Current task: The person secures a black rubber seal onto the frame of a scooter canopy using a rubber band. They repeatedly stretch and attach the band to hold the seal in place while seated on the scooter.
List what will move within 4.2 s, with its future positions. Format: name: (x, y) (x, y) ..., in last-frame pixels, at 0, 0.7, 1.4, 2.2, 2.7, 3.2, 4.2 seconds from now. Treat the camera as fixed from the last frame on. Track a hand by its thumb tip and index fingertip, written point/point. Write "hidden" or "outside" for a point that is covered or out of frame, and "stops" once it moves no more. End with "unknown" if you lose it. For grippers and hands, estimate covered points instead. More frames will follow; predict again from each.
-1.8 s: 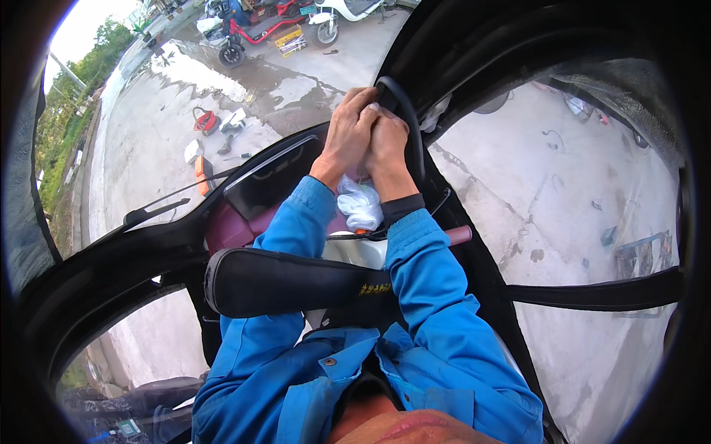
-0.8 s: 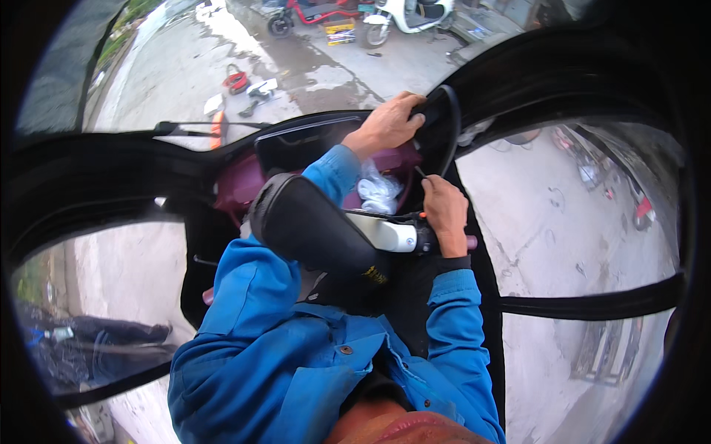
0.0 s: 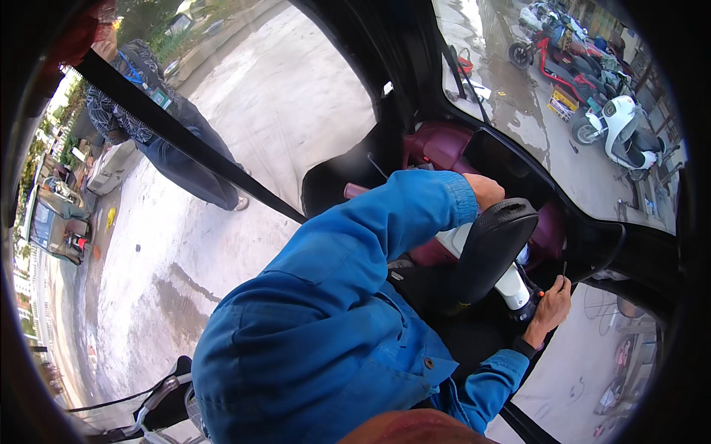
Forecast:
black rubber seal strip: (612, 255) (612, 255) (612, 255) (612, 255) (612, 255) (612, 255) (606, 269)
left hand: (495, 215)/(492, 208) (493, 213)/(496, 210) (494, 213)/(497, 211) (491, 214)/(493, 210) (491, 215)/(494, 211) (490, 221)/(494, 214) (589, 243)/(602, 231)

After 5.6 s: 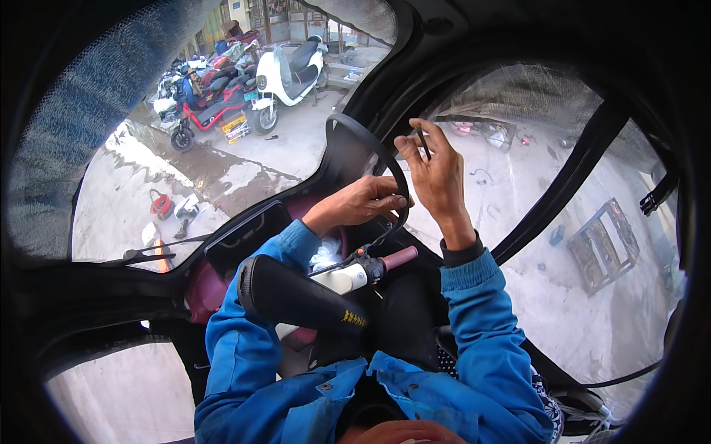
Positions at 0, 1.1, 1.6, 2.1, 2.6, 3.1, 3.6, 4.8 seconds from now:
black rubber seal strip: (394, 169) (453, 128) (436, 144) (434, 151) (460, 107) (431, 105) (438, 101) (350, 184)
small brass-handled blade tool: (425, 149) (465, 148) (454, 162) (453, 176) (468, 169) (447, 176) (448, 172) (384, 204)
left hand: (407, 197)/(411, 202) (330, 151)/(320, 148) (327, 146)/(318, 149) (328, 150)/(323, 147) (333, 150)/(331, 147) (338, 144)/(335, 150) (335, 150)/(335, 146) (327, 163)/(323, 144)
right hand: (398, 142)/(413, 126) (440, 151)/(439, 126) (438, 160)/(436, 140) (432, 170)/(430, 146) (448, 162)/(449, 146) (428, 169)/(429, 156) (433, 163)/(440, 165) (365, 212)/(364, 205)

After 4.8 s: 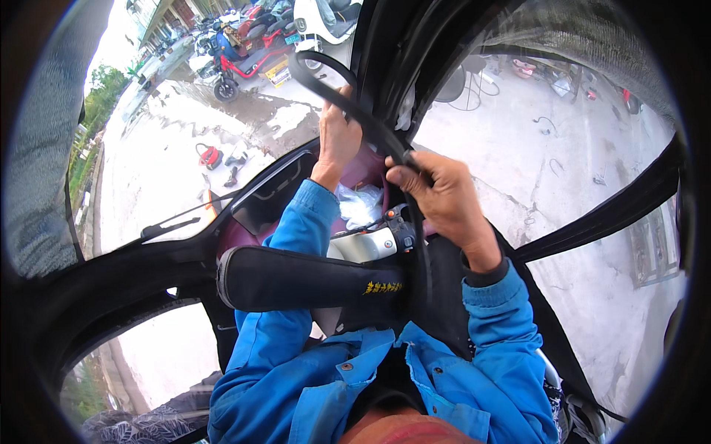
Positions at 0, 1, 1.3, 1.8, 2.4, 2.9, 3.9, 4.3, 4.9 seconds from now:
black rubber seal strip: (378, 133) (383, 136) (366, 139) (334, 143) (334, 140) (344, 136) (346, 140) (348, 140) (342, 142)
small brass-handled blade tool: (413, 164) hidden hidden (371, 163) (359, 161) (362, 159) hidden hidden hidden
right hand: (386, 177)/(388, 164) (386, 126)/(385, 135) (365, 112)/(360, 123) (353, 112)/(342, 126) (352, 111)/(339, 116) stops

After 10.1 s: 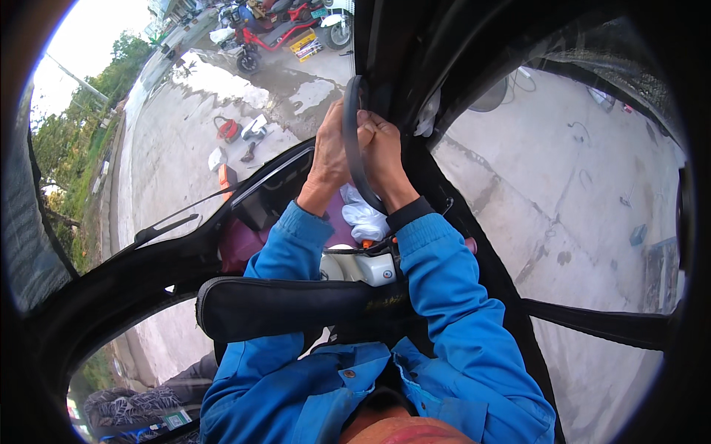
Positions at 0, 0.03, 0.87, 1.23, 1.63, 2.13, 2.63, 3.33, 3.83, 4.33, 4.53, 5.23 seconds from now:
black rubber seal strip: (352, 144) (353, 144) (383, 135) (416, 140) (400, 134) (421, 145) (393, 121) (419, 84) (409, 98) (414, 118) (418, 118) (415, 128)
small brass-handled blade tool: hidden hidden hidden (407, 188) (382, 108) (340, 63) (383, 107) (417, 147) (405, 145) (394, 144) (389, 144) (378, 160)
left hand: (365, 121)/(358, 99) (365, 120)/(358, 99) (378, 125)/(366, 88) (387, 124)/(369, 84) (392, 123)/(373, 82) (393, 126)/(372, 83) (391, 129)/(372, 82) (399, 131)/(376, 81) (387, 135)/(367, 86) (373, 128)/(366, 90) (369, 121)/(366, 90) (361, 119)/(360, 92)
right hand: (362, 112)/(348, 119) (361, 112)/(348, 119) (379, 128)/(371, 133) (409, 136)/(399, 129) (345, 52)/(366, 56) (313, 56)/(331, 31) (321, 84)/(322, 19) (407, 151)/(403, 135) (407, 159)/(404, 148) (389, 147)/(387, 139) (386, 117)/(377, 120) (369, 106)/(354, 113)

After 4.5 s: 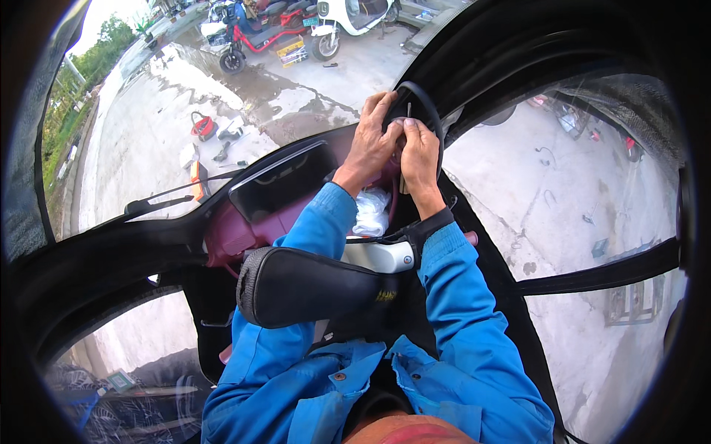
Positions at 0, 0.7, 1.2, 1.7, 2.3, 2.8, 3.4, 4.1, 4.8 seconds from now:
small brass-handled blade tool: (405, 144) (396, 157) (383, 158) (375, 172) (391, 161) (390, 156) stops
right hand: (408, 120)/(396, 123) (396, 108)/(381, 112) (393, 105)/(381, 102) (396, 105)/(385, 100) (393, 115)/(381, 117) (395, 108)/(382, 108) (389, 108)/(380, 103) (391, 117)/(380, 118) (394, 111)/(381, 117)

